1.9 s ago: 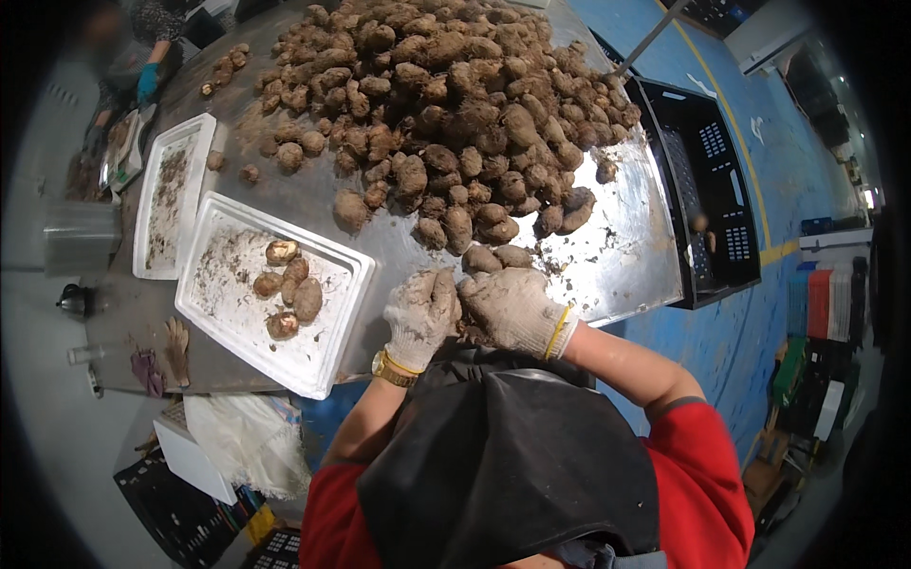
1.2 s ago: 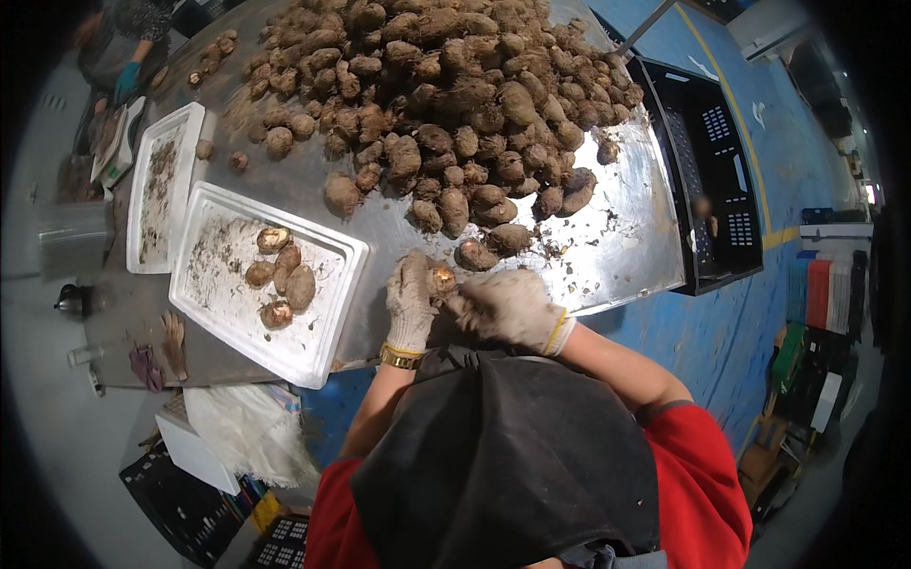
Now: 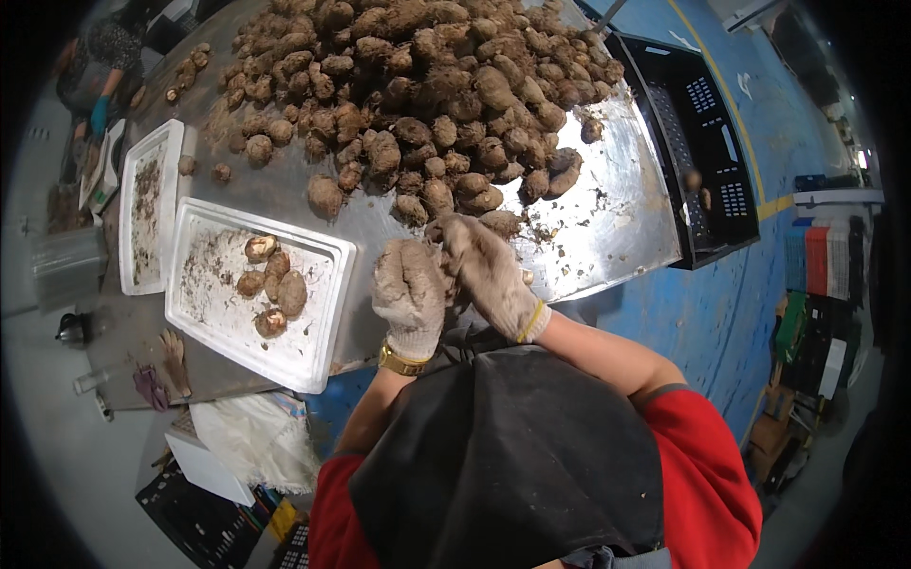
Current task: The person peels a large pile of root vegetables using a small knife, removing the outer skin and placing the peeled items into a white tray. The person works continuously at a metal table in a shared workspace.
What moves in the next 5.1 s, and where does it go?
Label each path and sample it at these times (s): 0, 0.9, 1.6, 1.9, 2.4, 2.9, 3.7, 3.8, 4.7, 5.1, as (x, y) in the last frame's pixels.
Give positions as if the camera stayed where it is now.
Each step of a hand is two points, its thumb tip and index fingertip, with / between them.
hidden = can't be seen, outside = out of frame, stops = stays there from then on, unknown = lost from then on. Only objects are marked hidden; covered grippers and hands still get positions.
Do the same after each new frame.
small brown taro root: (440, 267) (434, 264) (421, 249) (416, 277) (399, 284) (396, 295) (405, 313) (401, 308) (411, 315) (416, 305)
small knife: hidden hidden hidden hidden (464, 269) (453, 284) (464, 257) (458, 276) (421, 295) (449, 263)
left hand: (422, 252)/(422, 248) (428, 270)/(423, 251) (384, 260)/(409, 238) (427, 275)/(407, 256) (373, 270)/(411, 270) (375, 282)/(402, 275) (382, 291)/(402, 297) (379, 286)/(399, 292) (383, 284)/(418, 284) (389, 288)/(425, 291)
right hand: (461, 226)/(441, 218) (445, 277)/(453, 251) (434, 281)/(453, 260) (444, 299)/(459, 285) (505, 288)/(513, 263) (477, 309)/(478, 277) (495, 288)/(494, 256) (486, 302)/(482, 268) (477, 305)/(462, 278) (492, 283)/(480, 256)

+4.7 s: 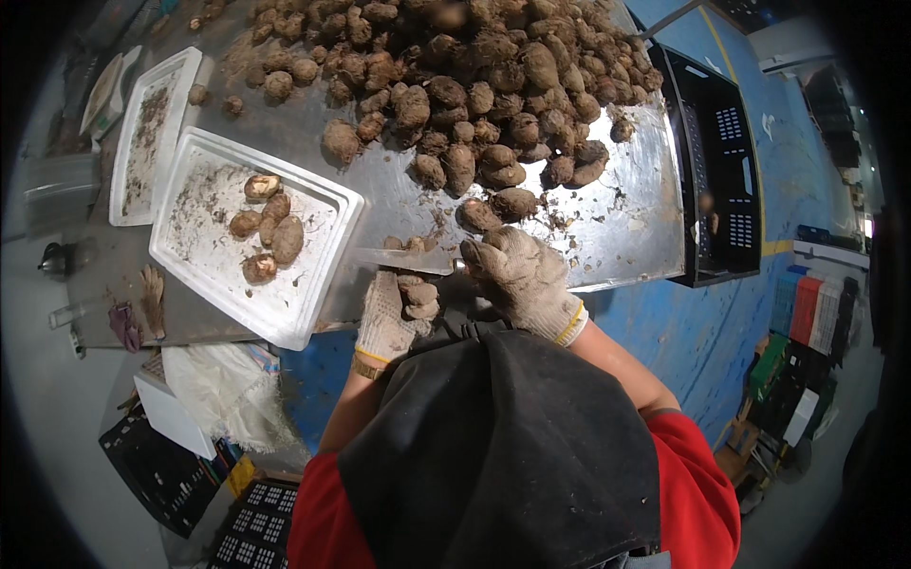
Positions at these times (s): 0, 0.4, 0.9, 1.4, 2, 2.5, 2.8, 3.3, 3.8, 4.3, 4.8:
small brown taro root: (410, 282) (417, 272) (412, 285) (407, 285) (307, 255) (218, 272) stops
small knife: (424, 262) (457, 234) (423, 265) (426, 271) (444, 248) (451, 242) (434, 238) (454, 243) stops
left hand: (388, 244)/(425, 249) (393, 248)/(431, 258) (387, 262)/(418, 260) (378, 270)/(407, 262) (272, 254)/(298, 240) (373, 226)/(395, 220) (460, 269)/(459, 258) (478, 376)/(457, 361) (468, 456)/(453, 450) (389, 529)/(382, 521) (345, 524)/(349, 513)
right hand: (483, 281)/(473, 250) (501, 261)/(493, 231) (484, 283)/(467, 253) (475, 292)/(459, 255) (485, 274)/(481, 242) (488, 262)/(477, 243) (490, 269)/(453, 269) (512, 349)/(490, 362) (486, 447)/(472, 450) (395, 549)/(388, 548) (339, 530)/(345, 534)

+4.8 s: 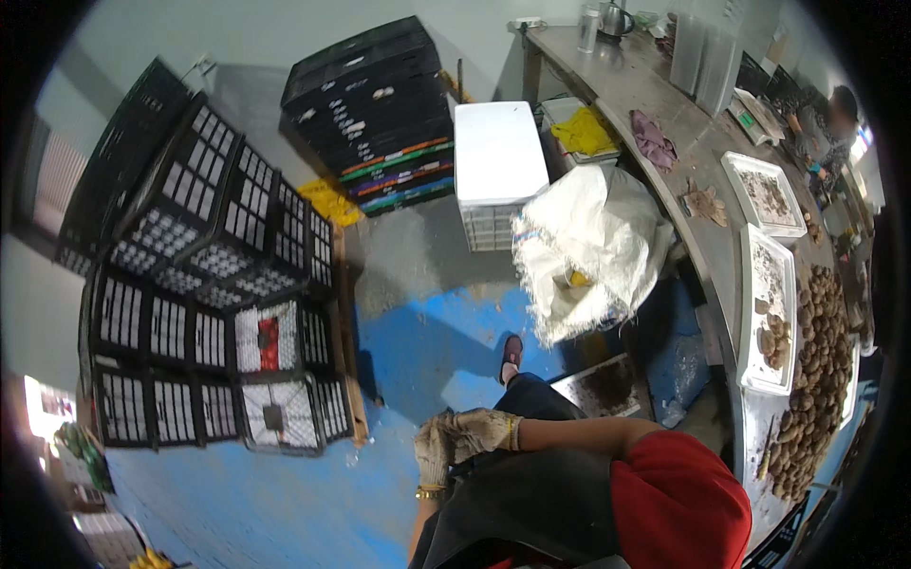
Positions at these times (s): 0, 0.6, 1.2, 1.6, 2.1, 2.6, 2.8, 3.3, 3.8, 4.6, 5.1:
left hand: (438, 418)/(444, 418) (431, 264)/(430, 262) (394, 167)/(398, 178) (395, 194)/(393, 194) (436, 127)/(442, 138) (516, 92)/(509, 96) (532, 86)/(531, 84) (595, 92)/(586, 93) (593, 105)/(594, 111) (585, 83)/(578, 86) (598, 98)/(611, 92)
right hand: (458, 421)/(445, 428) (479, 225)/(467, 230) (451, 156)/(451, 163) (432, 156)/(432, 156) (460, 129)/(456, 135) (523, 102)/(515, 93) (558, 90)/(551, 74) (602, 98)/(601, 82) (575, 113)/(581, 114) (580, 102)/(579, 90) (602, 96)/(608, 98)

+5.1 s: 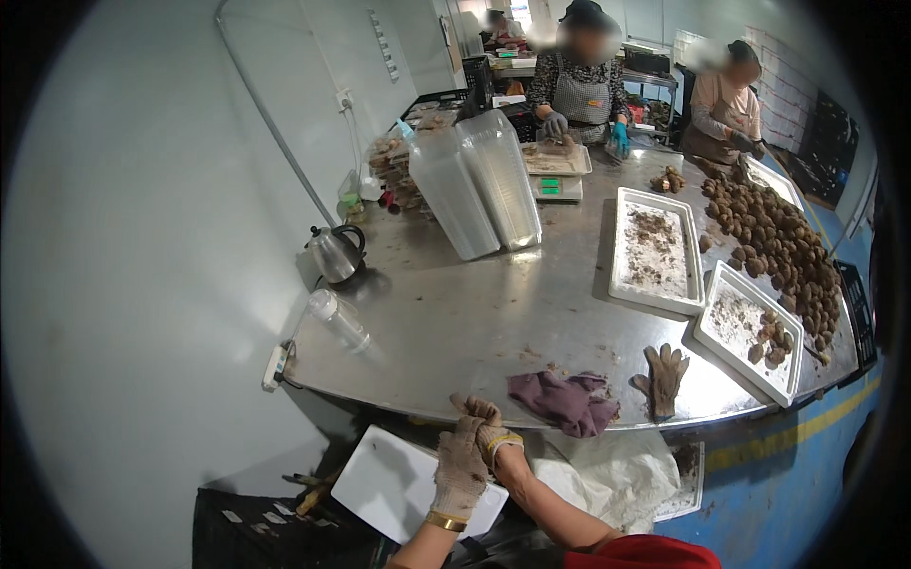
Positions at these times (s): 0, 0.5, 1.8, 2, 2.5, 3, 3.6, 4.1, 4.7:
clear water bottle: (339, 320) (339, 320) (339, 320) (339, 320) (339, 320) (333, 323) (337, 335) (405, 471) outside
left hand: (486, 446)/(482, 416) (483, 454)/(498, 426) (470, 409)/(465, 387) (473, 368)/(465, 342) (404, 391)/(399, 385) (342, 329)/(312, 323) (345, 333)/(320, 325) (432, 482)/(405, 453) outside
right hand: (472, 422)/(472, 405) (503, 381)/(510, 368) (472, 411)/(474, 382) (473, 426)/(474, 389) (516, 477)/(512, 463) (519, 479)/(519, 469) (527, 489)/(525, 478) (473, 513)/(484, 474) outside

